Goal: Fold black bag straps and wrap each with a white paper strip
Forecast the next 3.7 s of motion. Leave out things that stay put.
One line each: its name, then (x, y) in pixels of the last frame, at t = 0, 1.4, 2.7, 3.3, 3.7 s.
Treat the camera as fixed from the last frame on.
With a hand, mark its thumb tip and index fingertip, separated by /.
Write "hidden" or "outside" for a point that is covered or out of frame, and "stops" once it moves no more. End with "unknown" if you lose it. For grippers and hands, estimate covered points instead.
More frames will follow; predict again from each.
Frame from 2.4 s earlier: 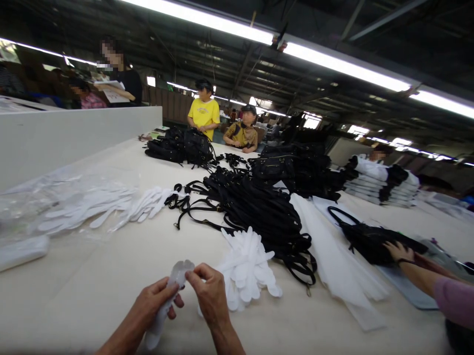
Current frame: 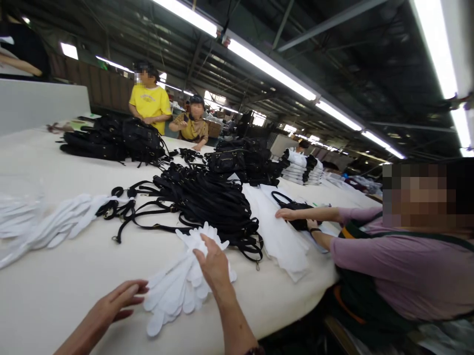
pile of white paper strips: (184, 278) (179, 262) (175, 238) (160, 245) hidden
left hand: (140, 281)/(144, 284) (164, 289)/(166, 265) (37, 273)/(52, 262) (76, 270)/(93, 266) (159, 257)/(164, 260)
right hand: (198, 250)/(201, 238) (190, 261)/(198, 245) (160, 288)/(158, 272) (176, 270)/(174, 259) unknown

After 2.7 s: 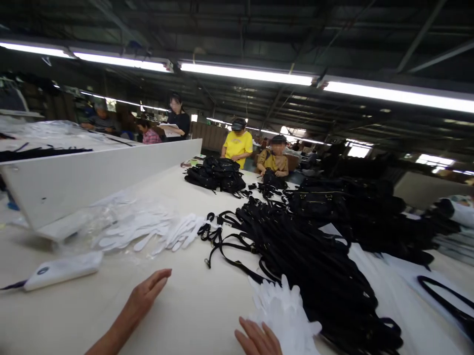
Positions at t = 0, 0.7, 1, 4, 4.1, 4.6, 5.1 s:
pile of white paper strips: (284, 318) (277, 332) hidden hidden hidden hidden hidden
handful of white paper strips: hidden hidden hidden (152, 221) (153, 219) (161, 201) (246, 339)
left hand: (166, 278)/(172, 272) (184, 289)/(191, 290) (244, 317)/(243, 321) (145, 223)/(143, 218) (145, 221)/(144, 216) (157, 202)/(154, 201) (244, 309)/(236, 297)
right hand: outside/(238, 336) (264, 353)/(261, 332) unknown

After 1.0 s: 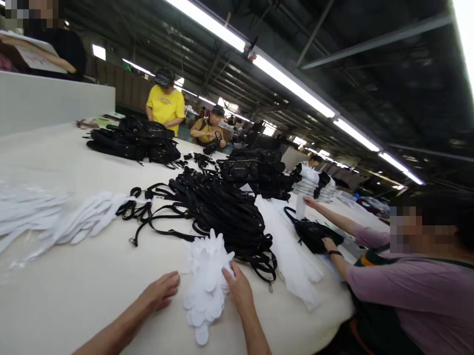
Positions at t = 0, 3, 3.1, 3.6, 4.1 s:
handful of white paper strips: hidden (19, 208) (19, 205) (20, 173) (179, 284)
left hand: (177, 269)/(178, 272) outside outside (7, 175)/outside (176, 263)/(170, 256)

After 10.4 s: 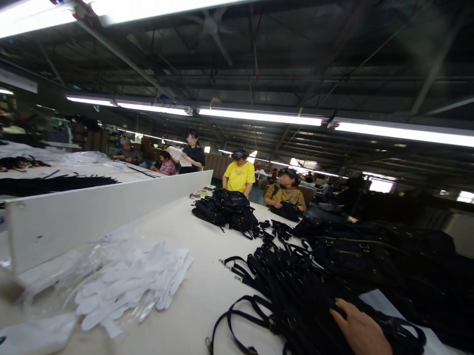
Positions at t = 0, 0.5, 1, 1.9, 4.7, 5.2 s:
black bag strap with metal clasps: hidden hidden (281, 302) outside outside outside
right hand: (339, 315)/(330, 309) (329, 296)/(323, 292) (280, 299)/(276, 295) outside outside outside

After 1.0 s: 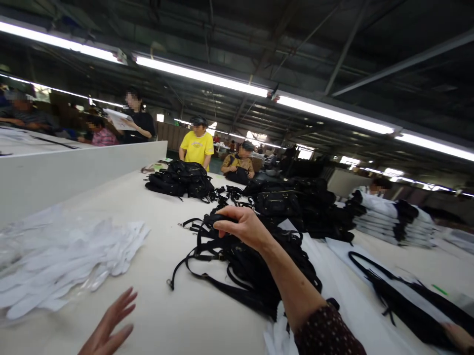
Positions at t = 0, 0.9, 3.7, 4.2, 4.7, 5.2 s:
black bag strap with metal clasps: (215, 225) (129, 297) (133, 338) (133, 342) (125, 339) (108, 325)
right hand: (213, 223)/(213, 222) (220, 268)/(206, 267) (252, 324)/(244, 320) (232, 335)/(228, 322) (212, 335)/(209, 318) (184, 345)/(183, 350)

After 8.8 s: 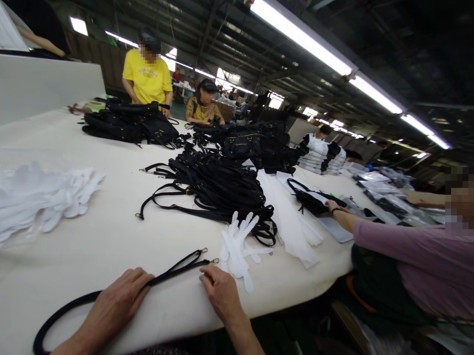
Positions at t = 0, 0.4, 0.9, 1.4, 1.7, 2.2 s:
black bag strap with metal clasps: (130, 288) (140, 285) (133, 287) (142, 302) (148, 296) (140, 289)
left hand: (148, 288)/(155, 278) (148, 288)/(154, 281) (154, 285)/(161, 286) (116, 321)/(130, 300) (120, 307)/(133, 299) (132, 295)/(139, 294)
right hand: (204, 275)/(199, 271) (205, 258)/(201, 257) (171, 264)/(182, 270) (166, 267)/(167, 266) (161, 267)/(161, 271) (136, 297)/(142, 284)

